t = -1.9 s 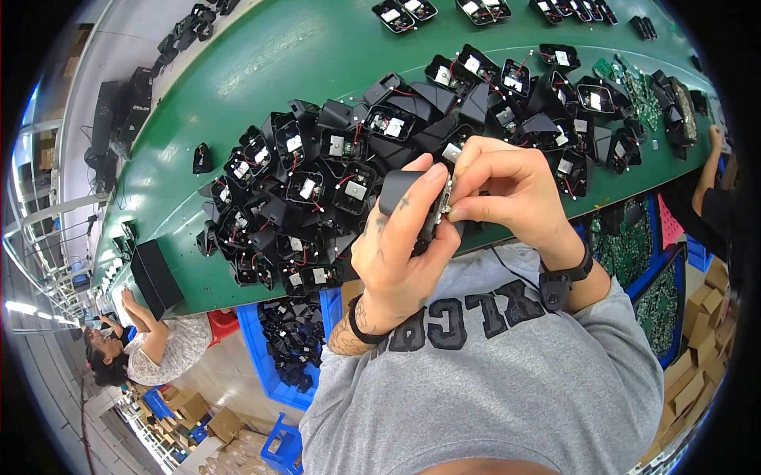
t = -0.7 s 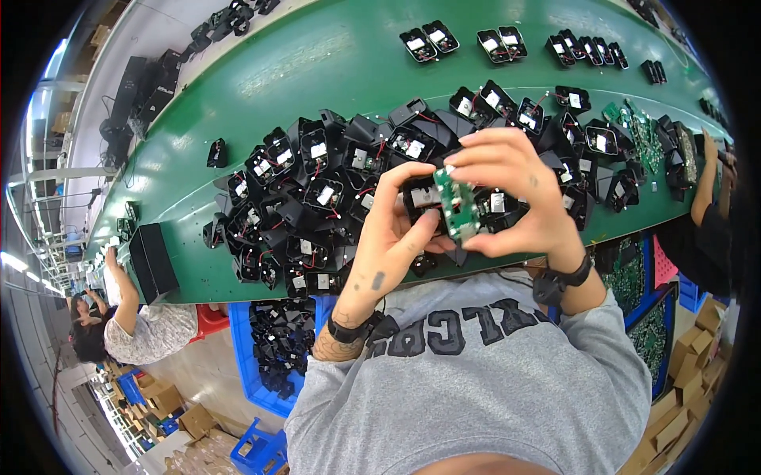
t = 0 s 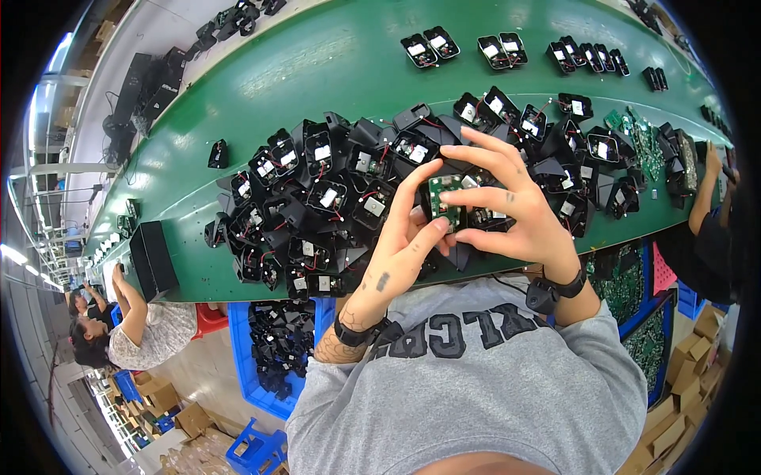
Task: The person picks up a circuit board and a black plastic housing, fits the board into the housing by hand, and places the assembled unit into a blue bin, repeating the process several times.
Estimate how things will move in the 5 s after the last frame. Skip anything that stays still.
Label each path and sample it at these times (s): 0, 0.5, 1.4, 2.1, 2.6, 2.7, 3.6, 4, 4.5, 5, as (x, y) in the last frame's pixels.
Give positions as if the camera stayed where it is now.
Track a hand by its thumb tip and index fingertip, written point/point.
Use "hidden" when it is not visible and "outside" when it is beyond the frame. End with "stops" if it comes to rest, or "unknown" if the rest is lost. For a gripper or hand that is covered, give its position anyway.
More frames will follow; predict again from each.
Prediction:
black plastic housing: (440, 202) (452, 198) (452, 198) (454, 193) (427, 167) (339, 77) (306, 82) stops
green circuit board: (446, 203) (455, 198) (454, 197) (454, 193) (426, 168) (337, 77) (305, 81) stops
black plastic housing: (218, 154) (218, 154) (218, 154) (218, 154) (218, 154) (218, 154) (214, 163) (210, 124) (409, 235) (424, 235)
green circuit board: hidden hidden hidden hidden hidden hidden hidden (569, 154) (486, 192) (472, 198)
left hand: (446, 223)/(430, 162) (455, 228)/(426, 150) (466, 223)/(426, 147) (457, 219)/(423, 150) (434, 185)/(420, 117) (359, 99)/(339, 39) (200, 153)/(200, 165) (222, 136)/(210, 126) (431, 255)/(422, 199) (433, 259)/(433, 206)
right hand: (468, 230)/(453, 194) (463, 192)/(445, 163) (465, 193)/(449, 152) (462, 191)/(449, 155) (518, 177)/(507, 142) (639, 149)/(631, 134) (675, 183)/(668, 161) (600, 152)/(555, 134) (526, 182)/(482, 177) (493, 189)/(469, 183)

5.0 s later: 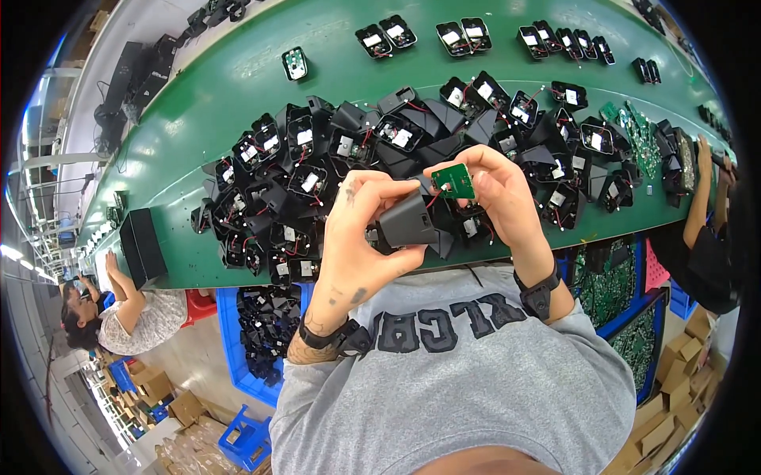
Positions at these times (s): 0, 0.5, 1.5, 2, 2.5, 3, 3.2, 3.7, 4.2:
black plastic housing: (405, 221) (411, 208) (402, 182) (405, 186) (416, 191) (419, 186) (422, 191) (418, 185) (408, 169)
green circuit board: (453, 183) (435, 190) (420, 199) (429, 201) (436, 220) (445, 199) (434, 187) (431, 185) (413, 185)
left hand: (412, 245)/(411, 190) (425, 235)/(415, 181) (424, 201)/(392, 140) (424, 201)/(405, 149) (427, 205)/(423, 157) (425, 205)/(413, 149) (435, 209)/(420, 153) (451, 208)/(423, 145) (444, 198)/(407, 135)
right hand: (474, 174)/(451, 168) (442, 198)/(441, 177) (447, 212)/(441, 195) (452, 205)/(455, 197) (461, 249)/(458, 228) (456, 242)/(464, 220) (450, 228)/(454, 212) (453, 198)/(462, 192) (437, 199)/(447, 197)

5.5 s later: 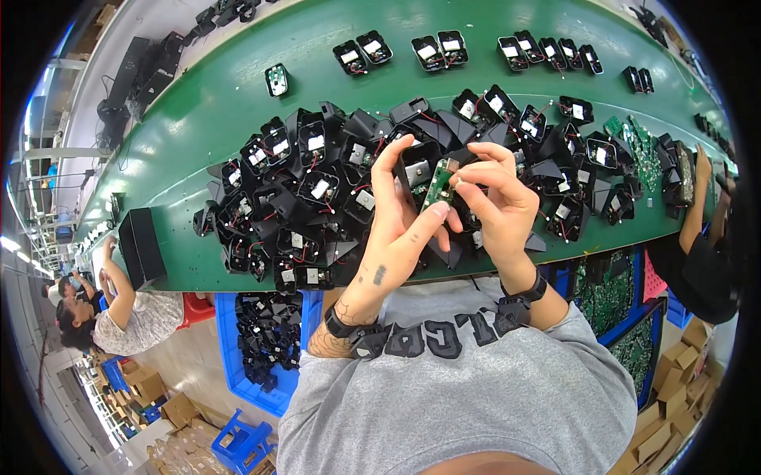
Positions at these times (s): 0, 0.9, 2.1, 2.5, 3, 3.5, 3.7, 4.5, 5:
green circuit board: (440, 186) (425, 185) hidden (439, 194) (439, 196) (430, 215) (437, 193) (440, 179) (429, 169)
left hand: (441, 203)/(406, 138) (425, 202)/(386, 141) (432, 210)/(438, 159) (435, 218)/(433, 166) (433, 217)/(426, 164) (424, 218)/(410, 165) (418, 201)/(394, 153) (423, 181)/(403, 141) (426, 186)/(412, 129)
right hand: (460, 186)/(461, 175) (441, 201)/(442, 189) (452, 201)/(455, 188) (453, 211)/(456, 197) (451, 207)/(456, 185) (462, 229)/(450, 205) (462, 216)/(457, 188) (448, 208)/(448, 168) (441, 208)/(444, 168)

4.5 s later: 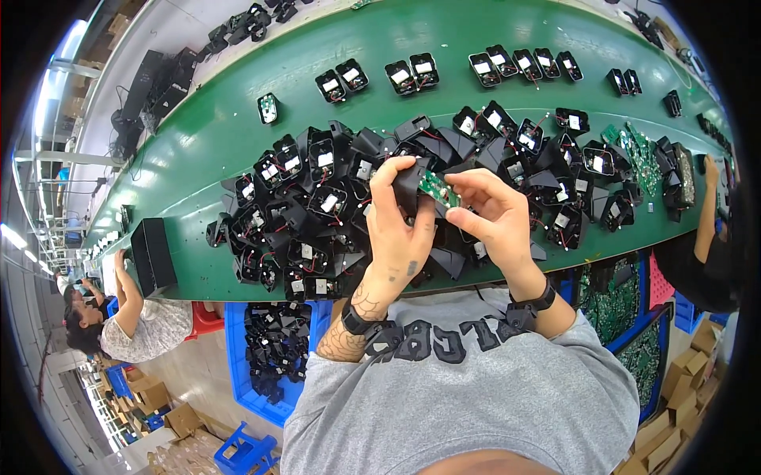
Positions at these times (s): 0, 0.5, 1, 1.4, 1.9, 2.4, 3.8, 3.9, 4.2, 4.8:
black plastic housing: (414, 185) (424, 177) (421, 177) (442, 195) (445, 195) (304, 152) hidden hidden (273, 121) (273, 121)
green circuit board: (440, 191) (430, 182) (424, 182) (447, 200) (446, 195) (303, 152) hidden hidden (272, 120) (272, 120)
black plastic housing: (331, 85) (331, 85) (331, 85) (331, 85) (331, 85) (331, 85) (311, 72) (329, 83) (399, 160) (434, 166)
green circuit board: hidden hidden hidden hidden hidden hidden (596, 156) (570, 164) (473, 187) (481, 185)
left hand: (425, 194)/(405, 157) (427, 198)/(414, 146) (423, 187)/(403, 143) (451, 211)/(424, 147) (453, 212)/(431, 154) (324, 164)/(306, 116) (307, 75)/(296, 44) (325, 92)/(309, 49) (409, 175)/(382, 114) (437, 187)/(417, 130)
right hand: (448, 219)/(448, 181) (442, 219)/(443, 181) (447, 213)/(445, 182) (455, 196)/(443, 159) (455, 192)/(446, 163) (606, 156)/(612, 131) (629, 169)/(626, 134) (605, 180)/(599, 134) (485, 212)/(484, 157) (488, 217)/(490, 160)

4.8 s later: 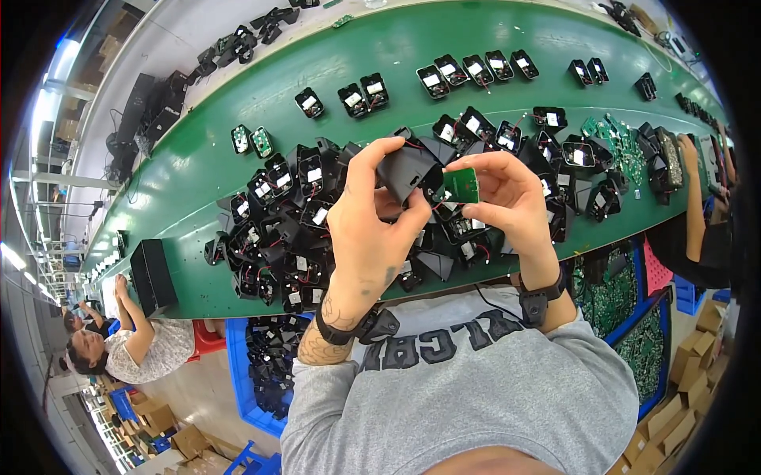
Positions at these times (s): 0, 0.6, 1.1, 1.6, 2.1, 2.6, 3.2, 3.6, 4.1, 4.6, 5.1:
black plastic housing: (408, 170) (406, 164) (422, 169) (419, 168) (417, 173) (424, 183) (427, 186) (433, 189) (434, 208) (440, 201) (440, 199)
green circuit board: (459, 186) (455, 198) (438, 181) (430, 178) (427, 177) (445, 190) (445, 194) (445, 202) (445, 213) (460, 206) (452, 202)
left hand: (416, 191)/(393, 140) (411, 177)/(393, 134) (439, 200)/(410, 142) (429, 191)/(395, 143) (427, 193)/(396, 145) (432, 204)/(437, 161) (435, 213)/(439, 167) (432, 215)/(446, 170) (439, 220)/(429, 167) (447, 216)/(447, 168) (453, 219)/(439, 164)
right hand: (468, 216)/(466, 161) (456, 223)/(459, 170) (453, 202)/(455, 167) (462, 199)/(460, 178) (452, 198)/(454, 190) (451, 211)/(455, 204) (452, 216)/(448, 210) (451, 214)/(452, 206) (461, 250)/(461, 215) (464, 240)/(466, 198) (463, 240)/(447, 208)

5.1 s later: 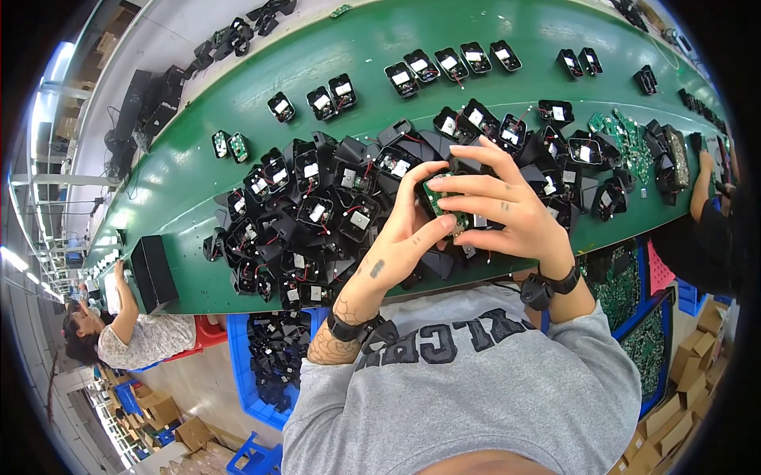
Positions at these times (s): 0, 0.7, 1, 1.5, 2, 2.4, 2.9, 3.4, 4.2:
black plastic housing: (438, 199) (455, 207) (455, 199) (518, 199) (274, 90) (252, 139) (240, 147) stops
green circuit board: (449, 204) (458, 208) (455, 199) (518, 201) (275, 88) (252, 139) (240, 146) stops
black plastic housing: (281, 108) (281, 108) (281, 108) (281, 108) (281, 108) (281, 108) (273, 97) (441, 202) (437, 194)
green circuit board: hidden hidden hidden hidden hidden hidden (592, 158) (470, 218) (445, 219)
left hand: (451, 219)/(438, 161) (459, 230)/(440, 151) (459, 224)/(453, 158) (477, 215)/(488, 169) (271, 116)/(260, 90) (257, 133)/(248, 125) (271, 98)/(269, 86) (434, 207)/(438, 166) (425, 201)/(425, 166)
right hand: (462, 242)/(445, 209) (459, 213)/(451, 146) (453, 205)/(444, 172) (480, 214)/(480, 172) (638, 122)/(639, 116) (630, 126)/(633, 124) (608, 152)/(603, 139) (474, 190)/(468, 179) (451, 199)/(446, 185)

